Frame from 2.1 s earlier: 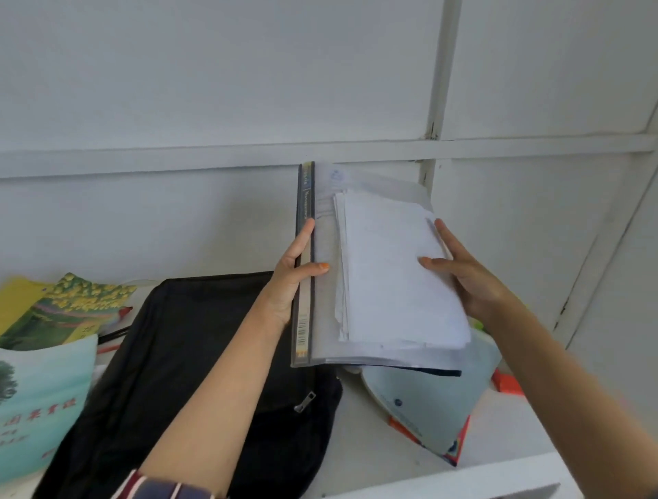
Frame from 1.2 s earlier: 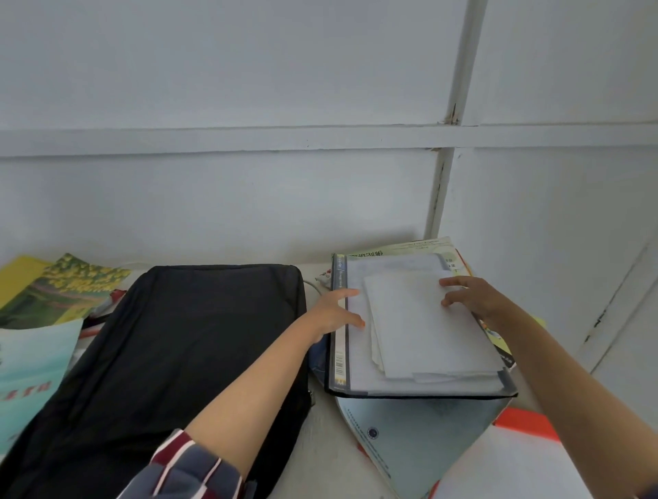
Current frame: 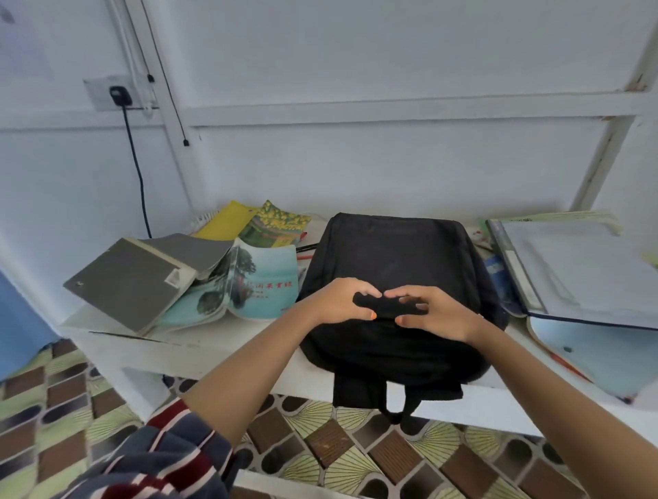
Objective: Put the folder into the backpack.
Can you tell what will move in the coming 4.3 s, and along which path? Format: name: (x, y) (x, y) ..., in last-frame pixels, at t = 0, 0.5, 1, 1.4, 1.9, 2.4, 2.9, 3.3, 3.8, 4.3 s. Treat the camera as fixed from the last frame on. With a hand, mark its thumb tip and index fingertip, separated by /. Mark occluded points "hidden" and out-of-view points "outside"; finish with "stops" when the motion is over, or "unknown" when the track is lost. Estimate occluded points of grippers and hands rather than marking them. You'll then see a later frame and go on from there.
black backpack: (396, 298) (394, 296) (398, 300) (398, 309) (395, 310) (397, 309) (396, 311) (397, 311) (397, 313) (391, 308)
left hand: (376, 314)/(381, 293) (364, 342)/(362, 345) (386, 291)/(395, 260) (382, 293)/(395, 257) (385, 276)/(395, 246) (387, 285)/(391, 257) (390, 275)/(393, 263) (396, 271)/(395, 250) (398, 272)/(395, 253) (415, 249)/(414, 236)
right hand: (394, 320)/(380, 295) (393, 357)/(386, 351) (406, 242)/(406, 250) (414, 253)/(405, 236) (422, 280)/(404, 245) (417, 292)/(408, 260) (417, 295)/(408, 259) (399, 276)/(402, 257) (399, 276)/(402, 256) (421, 255)/(424, 228)

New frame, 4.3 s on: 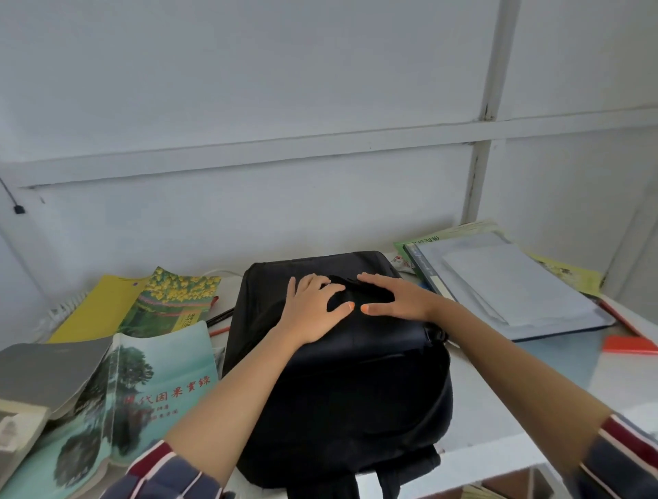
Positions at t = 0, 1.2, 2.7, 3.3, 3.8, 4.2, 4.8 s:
clear document folder with white papers: (499, 285) (510, 287) (471, 370) (479, 478) outside outside outside
black backpack: (334, 360) (276, 353) (276, 353) (306, 310) (315, 324) (318, 327) (317, 321)
left hand: (351, 300)/(344, 283) (455, 277)/(437, 261) (374, 330)/(368, 295) (286, 396)/(304, 383) (302, 380)/(321, 361) (292, 372)/(307, 375) (287, 337)/(304, 329)
right hand: (359, 307)/(353, 273) (526, 272)/(517, 256) (492, 327)/(472, 287) (507, 416)/(476, 362) (545, 442)/(507, 387) (548, 441)/(510, 386) (507, 440)/(472, 383)

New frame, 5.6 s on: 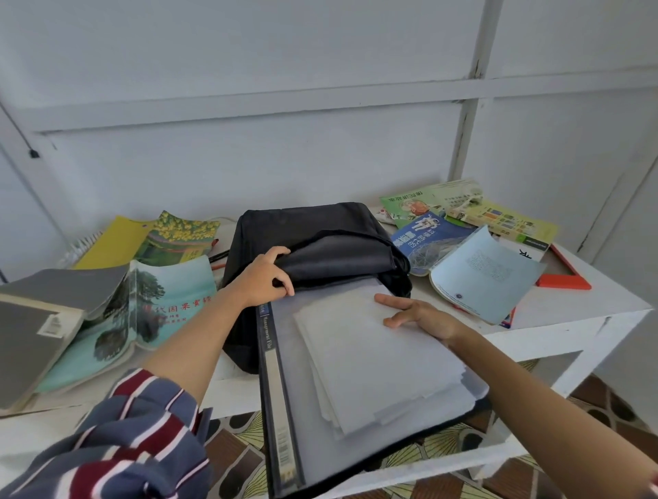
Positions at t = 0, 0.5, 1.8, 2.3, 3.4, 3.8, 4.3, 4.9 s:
clear document folder with white papers: (362, 370) (363, 370) (316, 326) (320, 317) (305, 303) (302, 294) (304, 289) (301, 299)
black backpack: (311, 262) (312, 263) (312, 257) (312, 264) (314, 276) stops
left hand: (284, 290)/(295, 298) (281, 295)/(297, 295) (296, 287)/(297, 253) (295, 288)/(296, 254) (294, 287)/(294, 254) (295, 288)/(295, 253) (294, 290)/(294, 255) (301, 283)/(290, 294)
right hand: (384, 326)/(369, 297) (386, 328)/(371, 300) (346, 297)/(343, 277) (346, 286)/(352, 267) (339, 338)/(320, 313) (327, 317)/(310, 293) (320, 307)/(302, 295) (326, 305)/(316, 289)

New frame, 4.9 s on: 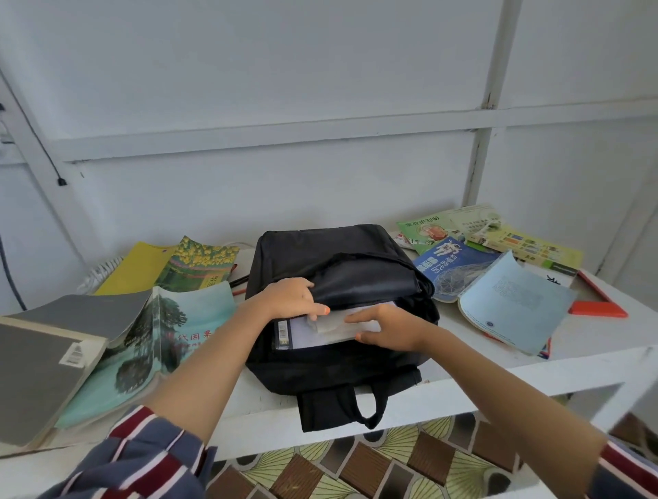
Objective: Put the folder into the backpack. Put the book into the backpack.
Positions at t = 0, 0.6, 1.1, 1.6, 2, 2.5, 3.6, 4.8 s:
clear document folder with white papers: (329, 327) (353, 319) stops
light blue book: (499, 293) (499, 293) (498, 297) (503, 293) (506, 242) (465, 244) (426, 341) (368, 304)
left hand: (328, 310)/(316, 321) (454, 276)/(449, 268) (479, 296)/(459, 271) (464, 283)/(467, 251) (457, 225)/(469, 217) (418, 238)/(422, 220) (328, 306)/(346, 294) (336, 282)/(341, 255)
right hand: (355, 334)/(343, 317) (508, 266)/(495, 248) (513, 262)/(494, 245) (510, 249)/(504, 242) (525, 197)/(539, 190) (505, 226)/(490, 206) (454, 323)/(440, 296) (380, 332)/(365, 302)

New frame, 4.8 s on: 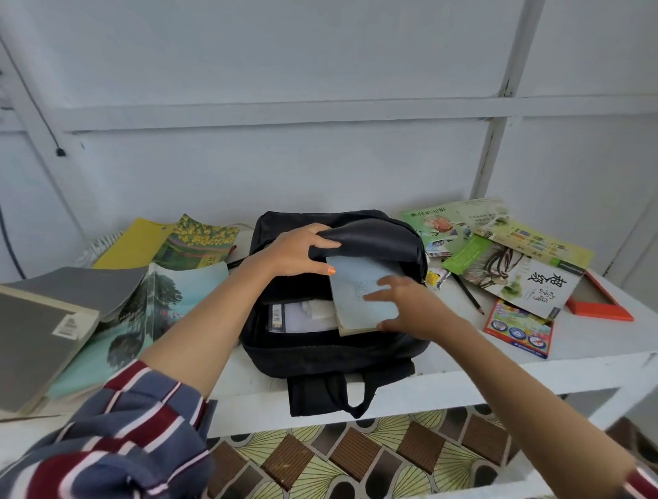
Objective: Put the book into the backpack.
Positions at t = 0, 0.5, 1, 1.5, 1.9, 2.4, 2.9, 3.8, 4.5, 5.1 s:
black backpack: (334, 293) (337, 294) (338, 295) (331, 298) (319, 267) stops
light blue book: (365, 293) (360, 277) (352, 273) hidden hidden hidden hidden hidden hidden hidden
thick white, green and yellow book: (522, 268) (522, 268) (522, 268) (522, 268) (522, 268) (511, 269) (512, 271) (527, 232) (501, 212) (439, 213)
left hand: (333, 268)/(341, 241) (332, 271)/(340, 243) (331, 276)/(340, 249) (374, 263)/(362, 270) (474, 245)/(473, 228) (478, 242)/(475, 216) (482, 236)/(486, 216) (495, 195)/(500, 181) (453, 170)/(450, 162) (386, 189)/(392, 162)
right hand: (376, 322)/(362, 291) (362, 297)/(351, 285) (361, 287)/(351, 276) (433, 300)/(423, 288) (566, 288)/(564, 271) (569, 275)/(572, 256) (574, 268)/(574, 258) (600, 221)/(598, 211) (589, 167)/(577, 167) (544, 148)/(547, 150)

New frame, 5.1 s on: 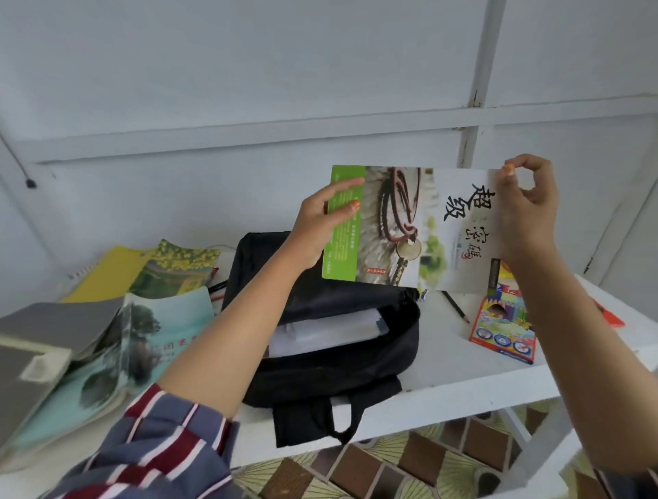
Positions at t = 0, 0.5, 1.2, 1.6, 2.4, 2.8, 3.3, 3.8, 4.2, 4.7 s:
black backpack: (324, 324) (324, 324) (315, 306) (318, 310) (322, 309) (324, 310) (326, 315) (273, 293) stops
thick white, green and yellow book: (413, 228) (397, 316) (410, 331) (364, 304) (348, 297) (339, 285) (343, 286) hidden hidden hidden
left hand: (359, 207)/(364, 180) (340, 288)/(329, 268) (322, 269)/(332, 255) (325, 272)/(333, 256) (324, 278)/(329, 255) (320, 279)/(328, 257) (320, 287)/(330, 269) (383, 229)/(370, 240) (440, 216)/(434, 213) (435, 219)/(427, 210)
right hand: (508, 160)/(510, 162) (439, 305)/(430, 270) (451, 309)/(462, 298) (381, 301)/(391, 289) (344, 319)/(330, 300) (347, 298)/(335, 283) (351, 300)/(337, 286) (461, 267)/(456, 258) (471, 243)/(480, 231) (457, 245)/(456, 227)

